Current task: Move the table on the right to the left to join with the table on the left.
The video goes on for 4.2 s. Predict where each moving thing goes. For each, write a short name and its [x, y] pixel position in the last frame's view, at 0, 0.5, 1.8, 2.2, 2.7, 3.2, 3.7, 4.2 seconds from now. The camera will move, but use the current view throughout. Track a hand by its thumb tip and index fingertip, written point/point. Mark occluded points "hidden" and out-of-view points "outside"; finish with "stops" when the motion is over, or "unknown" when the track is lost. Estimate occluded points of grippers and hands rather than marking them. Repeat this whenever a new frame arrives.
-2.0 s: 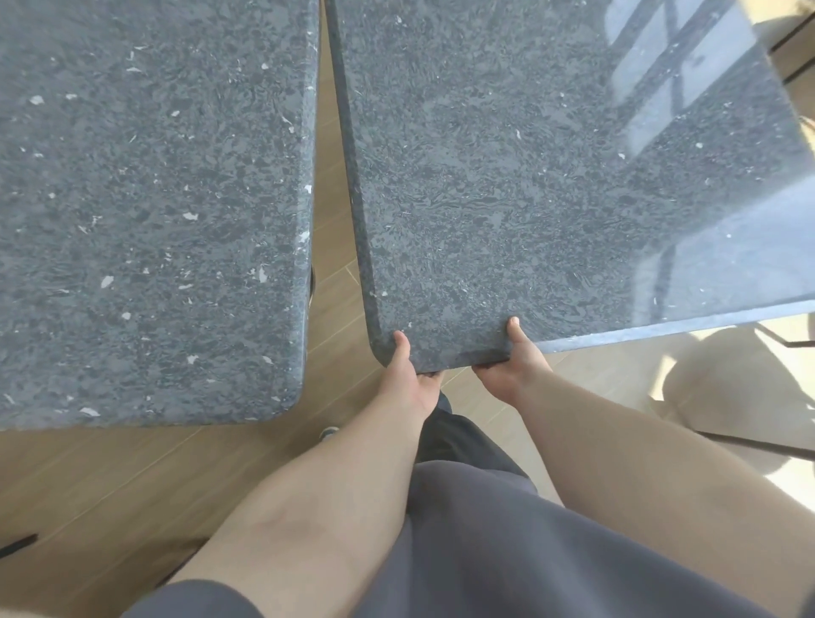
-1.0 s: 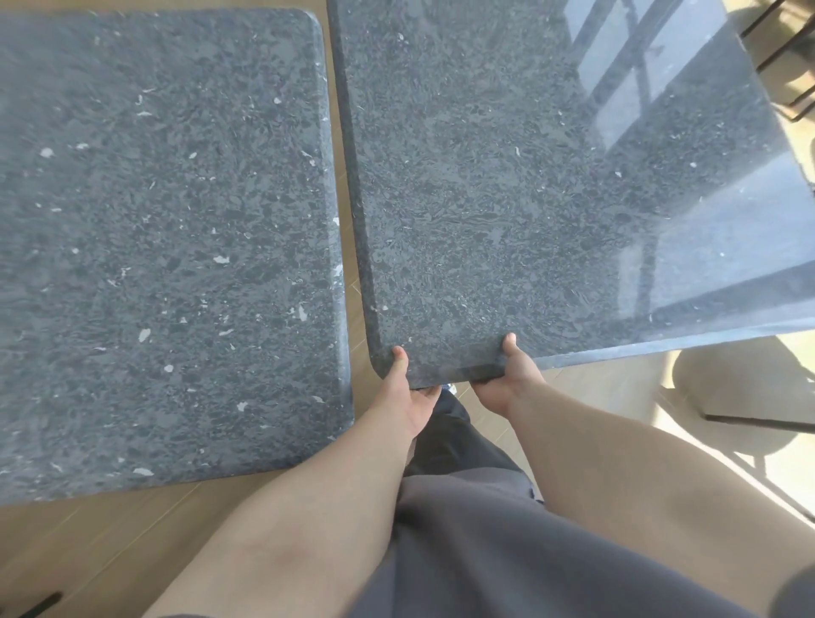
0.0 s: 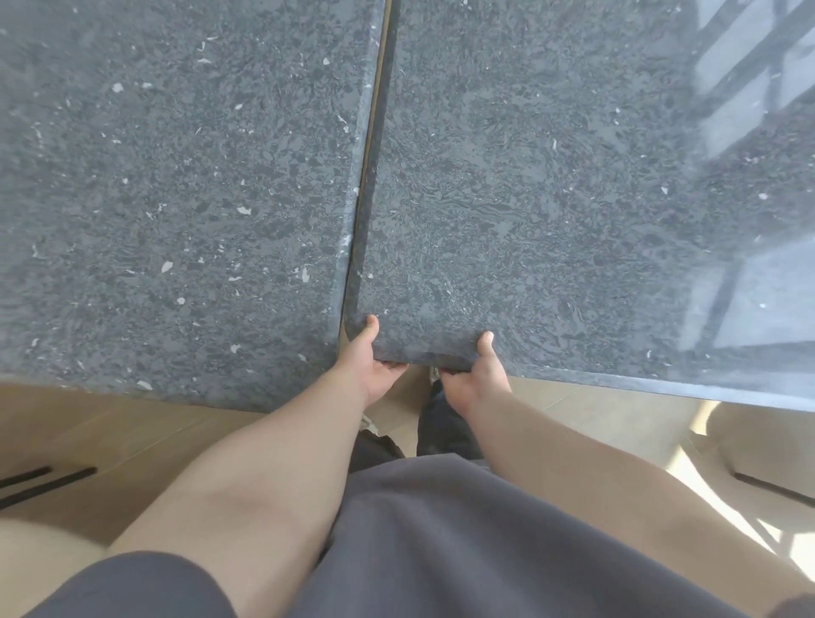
dark gray speckled square table: [605, 147] [627, 181] [587, 202] [562, 187] [578, 166] [624, 166] [619, 178] [642, 176]
left hand: [380, 313]/[394, 327] [424, 369]/[436, 376] [417, 358]/[435, 368] [380, 337]/[398, 351] [374, 339]/[389, 351] [385, 352]/[388, 362] [438, 351]/[454, 361] [441, 346]/[456, 356]
right hand: [478, 323]/[459, 339] [526, 368]/[502, 379] [516, 363]/[501, 376] [477, 353]/[462, 361] [470, 357]/[452, 361] [549, 363]/[525, 366] [593, 368]/[564, 367] [593, 371]/[578, 371]

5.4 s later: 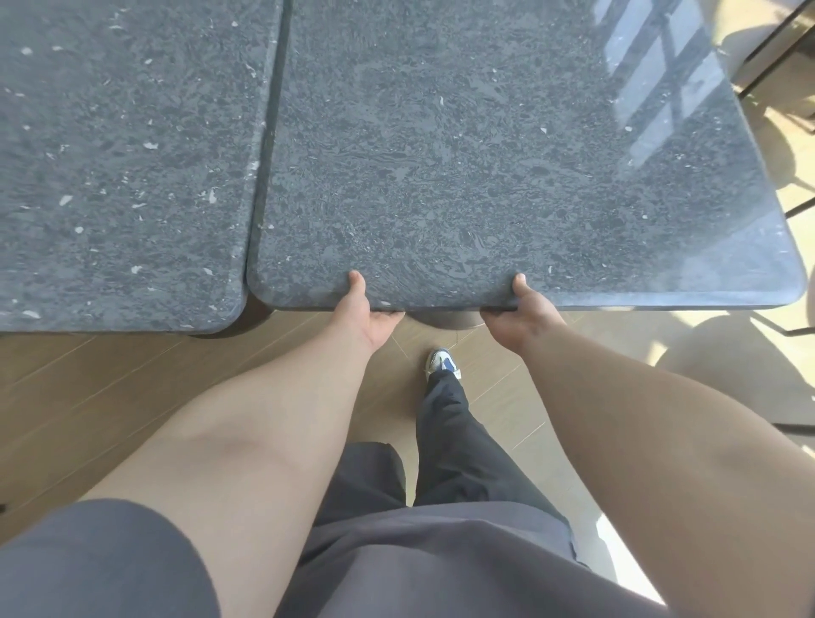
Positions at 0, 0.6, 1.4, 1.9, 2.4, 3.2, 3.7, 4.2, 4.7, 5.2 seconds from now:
dark gray speckled square table: [503, 108] [485, 48] [347, 48] [314, 45] [345, 44] [371, 73] [386, 96] [387, 93] [347, 59] [307, 38]
left hand: [360, 264]/[383, 280] [355, 285]/[380, 302] [268, 304]/[281, 304] [287, 297]/[298, 304] [285, 287]/[304, 303] [334, 287]/[350, 304] [334, 290]/[358, 305] [329, 289]/[352, 308] [307, 320]/[319, 323] [272, 307]/[290, 316]
right hand: [503, 272]/[490, 282] [506, 294]/[490, 295] [480, 278]/[462, 287] [367, 289]/[355, 304] [344, 284]/[338, 302] [466, 292]/[447, 305] [481, 284]/[472, 305] [471, 286]/[461, 305] [416, 296]/[399, 308] [341, 305]/[392, 306]

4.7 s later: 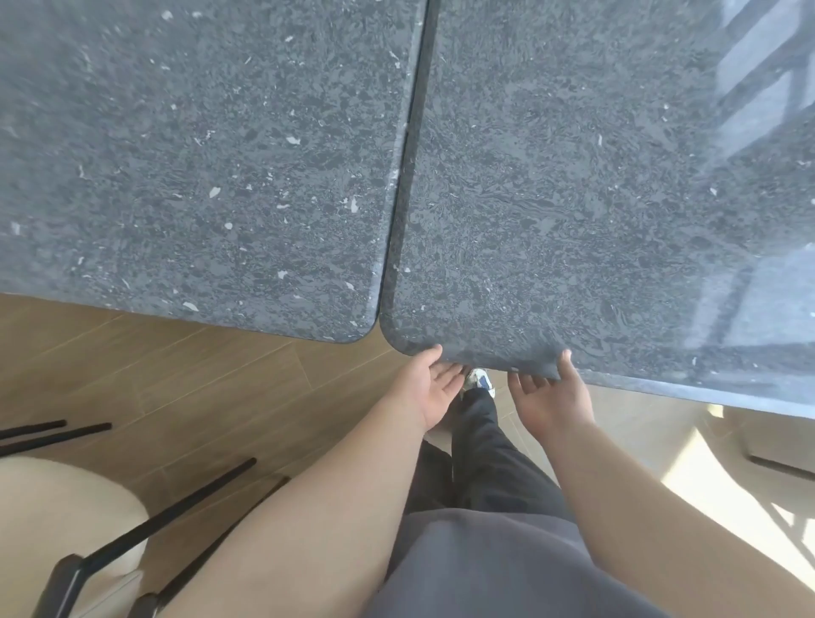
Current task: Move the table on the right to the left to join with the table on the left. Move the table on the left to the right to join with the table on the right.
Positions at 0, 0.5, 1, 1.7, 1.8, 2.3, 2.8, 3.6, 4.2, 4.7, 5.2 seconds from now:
dark gray speckled square table: [611, 153] [587, 145] [592, 153] stops
left hand: [444, 351]/[450, 352] [411, 332]/[420, 337] [354, 303]/[368, 305] [111, 80]/[120, 58] [82, 26]/outside outside outside outside outside outside outside
right hand: [559, 346]/[531, 349] [475, 338]/[520, 342] [421, 291]/[444, 308] [369, 98]/[359, 86] [337, 23]/outside outside outside outside outside outside outside

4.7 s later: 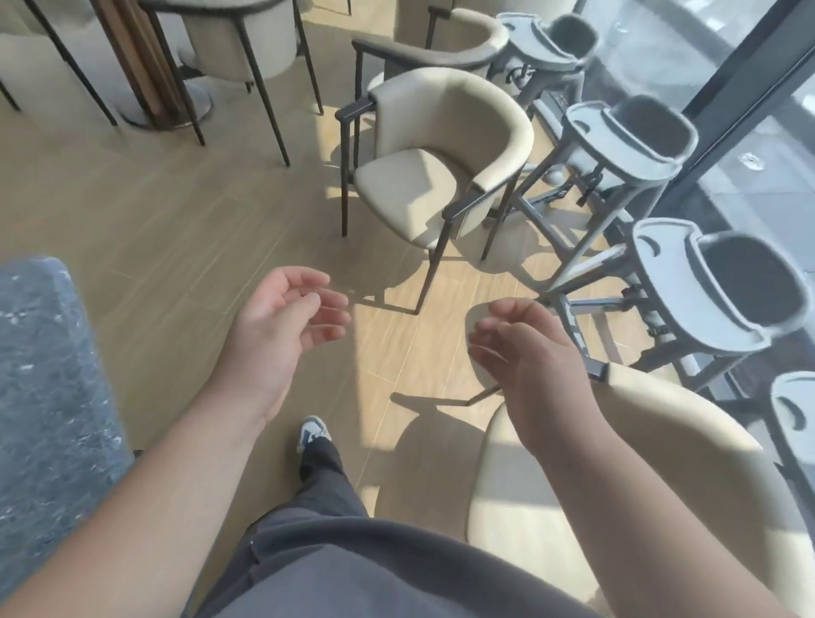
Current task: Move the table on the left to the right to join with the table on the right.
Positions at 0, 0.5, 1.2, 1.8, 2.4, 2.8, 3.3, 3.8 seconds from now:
dark gray speckled square table: [32, 433] [32, 433] [32, 433] [32, 433] [32, 433] [32, 433] [32, 433] outside
left hand: [313, 300]/[326, 284] [96, 67]/[107, 57] outside outside outside outside outside outside
right hand: [496, 339]/[488, 314] [244, 62]/[234, 48] outside outside outside outside outside outside

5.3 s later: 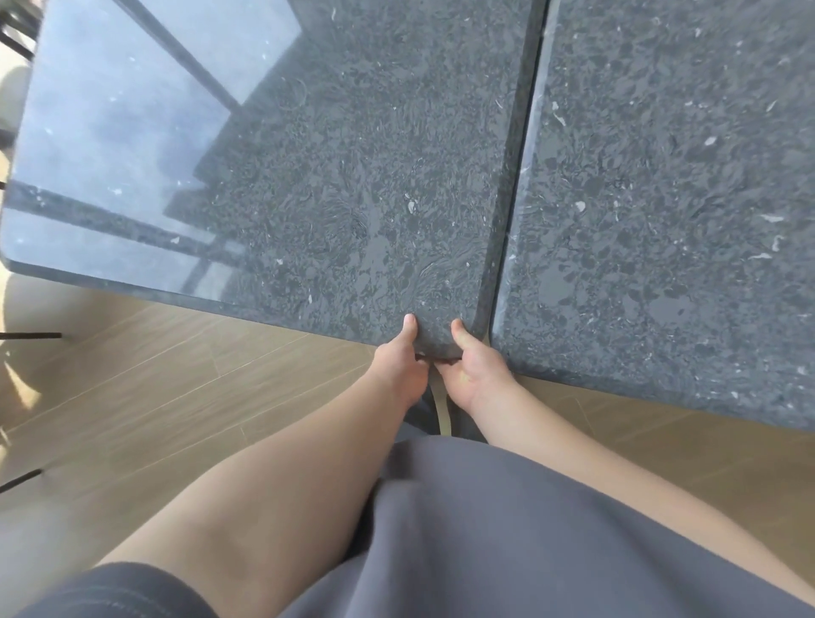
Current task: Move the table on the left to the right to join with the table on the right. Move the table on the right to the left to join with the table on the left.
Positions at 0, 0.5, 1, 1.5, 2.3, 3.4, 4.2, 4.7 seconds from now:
dark gray speckled square table: [293, 134] [295, 140] [295, 138] [305, 127] [310, 75] stops
left hand: [409, 320]/[419, 334] [399, 304]/[418, 325] unknown
right hand: [445, 322]/[436, 325] [430, 319]/[406, 325] [427, 321]/[419, 322] [431, 324]/[418, 326] [237, 369]/[230, 364] outside outside outside

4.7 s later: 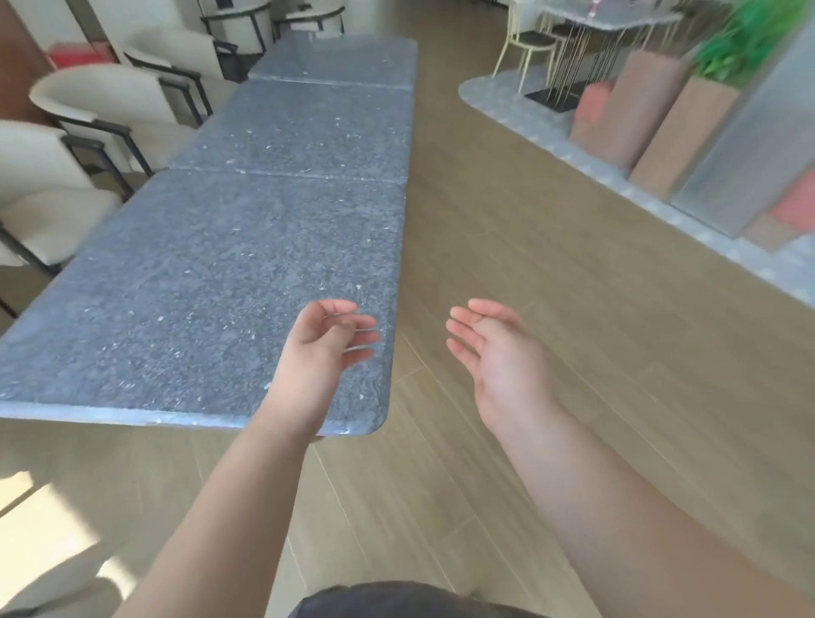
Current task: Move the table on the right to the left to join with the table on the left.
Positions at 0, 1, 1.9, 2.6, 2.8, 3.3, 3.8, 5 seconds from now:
left hand: [345, 320]/[351, 308] outside outside outside outside [486, 8]/outside [457, 28]/[459, 22] [413, 86]/[413, 94]
right hand: [476, 324]/[470, 305] outside outside outside outside [535, 10]/outside [494, 23]/[490, 16] [410, 82]/[411, 84]

